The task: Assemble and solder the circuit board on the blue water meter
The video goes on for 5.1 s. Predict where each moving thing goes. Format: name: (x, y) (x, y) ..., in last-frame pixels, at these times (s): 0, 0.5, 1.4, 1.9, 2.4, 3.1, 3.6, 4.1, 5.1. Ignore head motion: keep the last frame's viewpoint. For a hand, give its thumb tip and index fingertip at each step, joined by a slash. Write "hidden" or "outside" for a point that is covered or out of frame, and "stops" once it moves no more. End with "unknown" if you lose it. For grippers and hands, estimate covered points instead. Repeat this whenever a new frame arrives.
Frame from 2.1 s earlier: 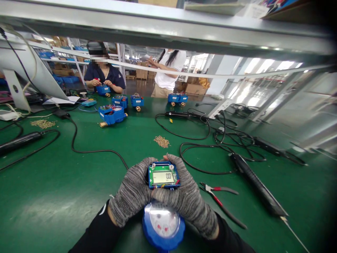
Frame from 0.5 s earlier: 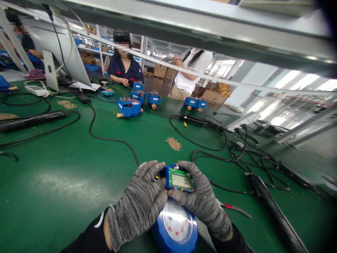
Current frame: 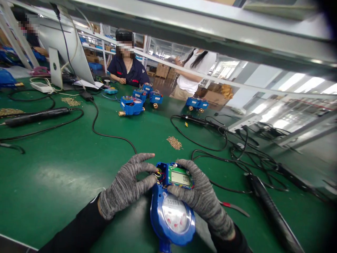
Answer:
blue water meter: (171, 207) (172, 207) (177, 208) (178, 208) (181, 207) (180, 204) (180, 205) (179, 206) (182, 198)
black electric screwdriver: (271, 212) (271, 212) (271, 212) (271, 212) (271, 212) (271, 212) (271, 212) (271, 212) (287, 165)
left hand: (156, 176)/(158, 171) (171, 182)/(172, 162) (181, 188)/(172, 165) (187, 190)/(175, 165) (164, 189)/(174, 179) (163, 188)/(176, 180) (164, 182)/(173, 179) (166, 186)/(180, 180) (162, 190)/(178, 180)
right hand: (169, 186)/(178, 164) (167, 186)/(174, 165) (198, 213)/(202, 188) (199, 187)/(193, 171) (189, 182)/(183, 168) (181, 181)/(180, 169) (183, 180)/(179, 169) (179, 187)/(178, 170) (319, 156)/(305, 147)

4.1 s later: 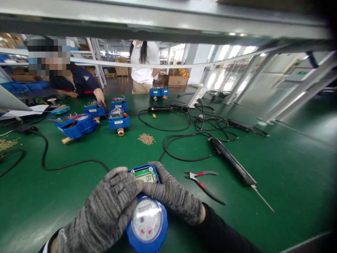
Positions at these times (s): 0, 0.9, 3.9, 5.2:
blue water meter: (146, 211) (149, 200) (149, 207) (149, 206)
black electric screwdriver: (233, 162) (220, 125) (200, 136) (201, 110)
left hand: (131, 196)/(140, 184) (130, 202)/(138, 186) (130, 193)/(137, 183) (127, 201)/(132, 186)
right hand: (140, 193)/(145, 170) (230, 111)/(222, 108) (201, 91)/(195, 99) (196, 92)/(185, 93)

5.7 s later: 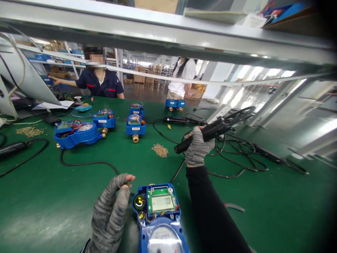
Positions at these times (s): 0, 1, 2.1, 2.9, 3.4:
black electric screwdriver: (203, 135) (211, 135) (205, 148) (206, 150) (184, 144)
left hand: (125, 188)/(128, 178) (132, 187)/(131, 179) (133, 185)/(134, 185) (141, 209)/(134, 170) (155, 229)/(150, 190)
right hand: (196, 126)/(200, 128) (204, 125)/(209, 127) (216, 129)/(206, 128) (222, 130)/(210, 129) (189, 117)/(181, 114)

